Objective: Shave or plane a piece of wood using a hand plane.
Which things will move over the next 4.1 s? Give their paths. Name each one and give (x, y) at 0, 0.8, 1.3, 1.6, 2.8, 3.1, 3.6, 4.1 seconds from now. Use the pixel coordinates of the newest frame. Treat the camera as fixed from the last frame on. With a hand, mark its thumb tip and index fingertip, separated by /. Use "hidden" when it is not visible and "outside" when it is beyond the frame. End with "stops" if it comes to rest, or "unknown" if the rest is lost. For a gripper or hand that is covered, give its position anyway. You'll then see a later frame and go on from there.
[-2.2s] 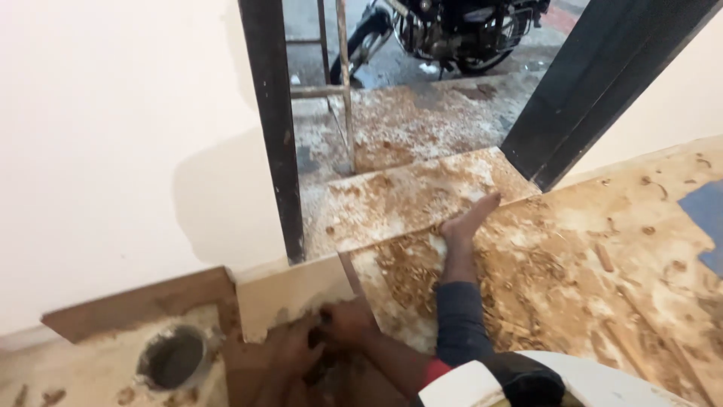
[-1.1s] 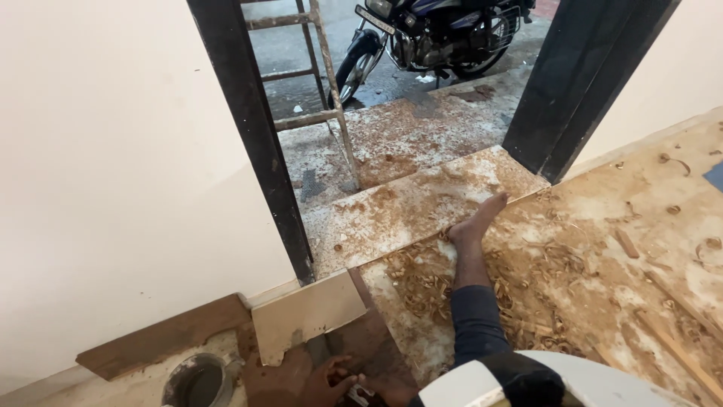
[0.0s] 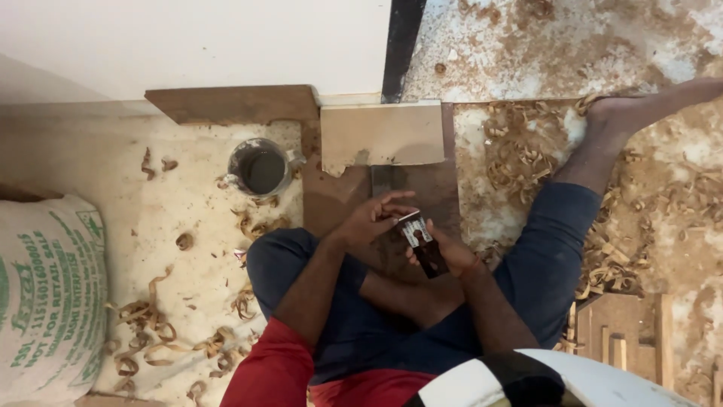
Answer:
metal hand plane blade: (423, 244) (422, 240) (400, 227) (395, 194) (398, 219) (400, 188) stops
left hand: (397, 222)/(412, 193) (398, 220)/(410, 189) (398, 238)/(399, 223) (409, 227)/(397, 192) (418, 244)/(399, 204) (413, 217)/(403, 177) (411, 220)/(400, 178) (411, 222)/(400, 183)
right hand: (429, 220)/(409, 237) (432, 224)/(410, 230) (401, 233)/(397, 212) (400, 194)/(391, 182) (403, 213)/(390, 197) (403, 189)/(395, 173) (402, 189)/(391, 174) (402, 195)/(392, 179)

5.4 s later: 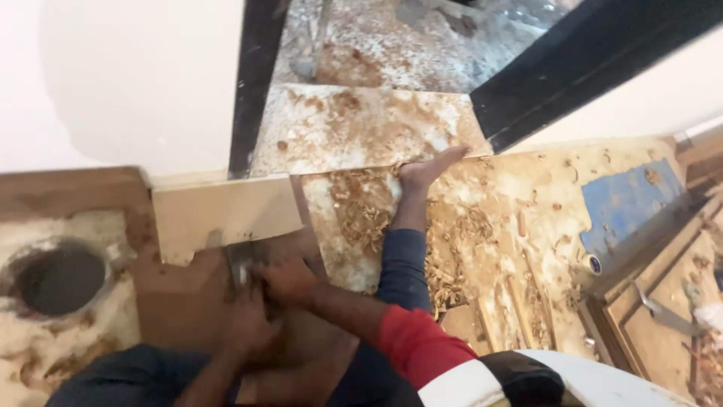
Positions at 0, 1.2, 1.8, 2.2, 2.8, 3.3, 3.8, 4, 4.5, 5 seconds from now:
metal hand plane blade: (253, 283) (245, 261) (248, 290) (241, 262) (244, 294) (225, 295) (221, 298) (212, 259) (217, 264) (217, 254)
left hand: (281, 318)/(255, 272) (264, 309)/(243, 270) (272, 327)/(248, 274) (260, 303)/(243, 259) (264, 327)/(251, 286) (257, 332)/(228, 283) (253, 329)/(223, 280) (244, 293)/(215, 253) (249, 294)/(226, 259) (252, 292)/(219, 251)
right hand: (260, 289)/(246, 272) (252, 274)/(247, 262) (257, 295)/(245, 278) (247, 274)/(240, 257) (229, 292)/(224, 278) (230, 289)/(216, 276) (225, 291)/(208, 280) (219, 264)/(203, 253) (225, 270)/(213, 256) (221, 257)/(210, 249)

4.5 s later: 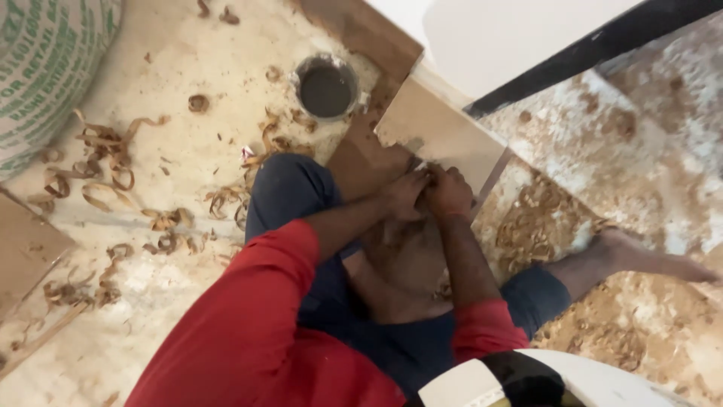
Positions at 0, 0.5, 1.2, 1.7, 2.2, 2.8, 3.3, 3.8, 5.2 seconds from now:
metal hand plane blade: (425, 179) (432, 172) (419, 189) (420, 195) (420, 190) (402, 216) (399, 213) (398, 212) (444, 189)
left hand: (422, 219)/(430, 180) (425, 219)/(431, 171) (415, 232)/(422, 188) (416, 238)/(421, 192) (420, 230)/(424, 186) (393, 260)/(408, 208) (389, 250)/(407, 206) (385, 251)/(402, 205) (413, 187)/(429, 159)
right hand: (430, 187)/(430, 170) (436, 176)/(433, 164) (425, 198)/(425, 183) (427, 202)/(425, 186) (426, 199)/(425, 181) (413, 216)/(412, 200) (412, 216)/(407, 199) (410, 215)/(406, 195) (435, 194)/(447, 181)

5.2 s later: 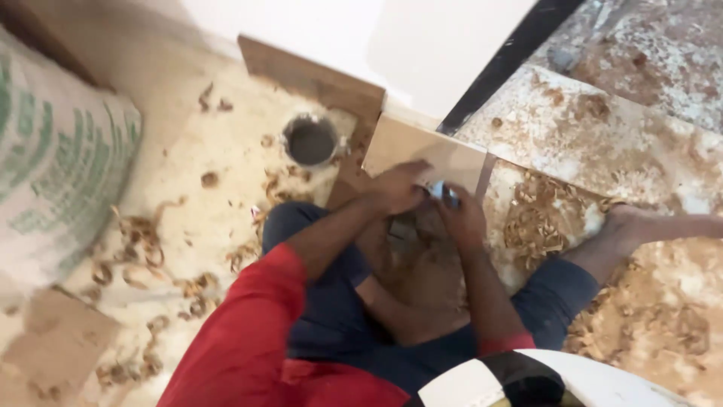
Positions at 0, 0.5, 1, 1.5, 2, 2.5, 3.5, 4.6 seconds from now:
metal hand plane blade: (443, 194) (451, 253) (432, 254) (424, 255) (402, 236) (409, 245) (421, 262) (425, 248)
left hand: (414, 199)/(423, 170) (307, 132)/(303, 121) (306, 128)/(309, 117) (309, 121)/(308, 116) (383, 193)/(394, 184) (395, 235)/(420, 209) (421, 227)/(435, 208) (409, 221)/(433, 197)
right hand: (434, 201)/(443, 187) (447, 235)/(446, 223) (434, 241)/(430, 230) (422, 243)/(417, 240) (410, 221)/(395, 223) (423, 234)/(407, 238) (435, 247)/(411, 255) (441, 240)/(411, 242)

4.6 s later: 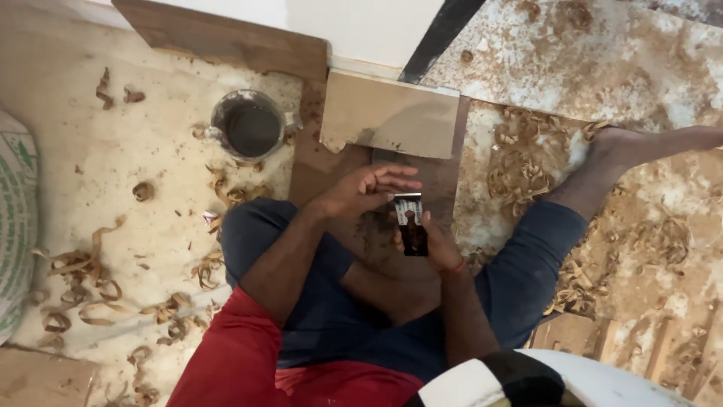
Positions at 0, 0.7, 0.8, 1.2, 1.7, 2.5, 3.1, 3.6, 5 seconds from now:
metal hand plane blade: (411, 224) (412, 225) (408, 208) (391, 186) (393, 160) (391, 191) (401, 180) stops
left hand: (391, 200)/(414, 171) (396, 193)/(415, 169) (391, 185)/(407, 162) (397, 233)/(394, 184) (408, 209)/(397, 157) (400, 226)/(393, 179) (419, 215)/(404, 163) (420, 213)/(405, 165) (417, 220)/(407, 172)
right hand: (427, 211)/(396, 215) (422, 217)/(401, 207) (409, 215)/(401, 197) (402, 192)/(396, 175) (401, 165)/(397, 153) (398, 189)/(390, 173) (408, 174)/(404, 162) (411, 172)/(405, 158) (413, 179)/(407, 166)

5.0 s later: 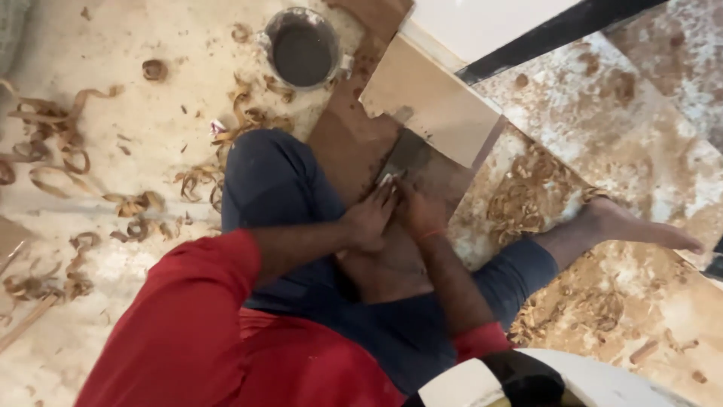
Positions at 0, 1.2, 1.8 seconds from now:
metal hand plane blade: (393, 190) (422, 160) (414, 219)
left hand: (390, 231)/(397, 183) (415, 199)/(424, 155) (400, 259)/(417, 211)
right hand: (402, 190)/(400, 176) (427, 164)/(427, 152) (423, 236)/(425, 222)

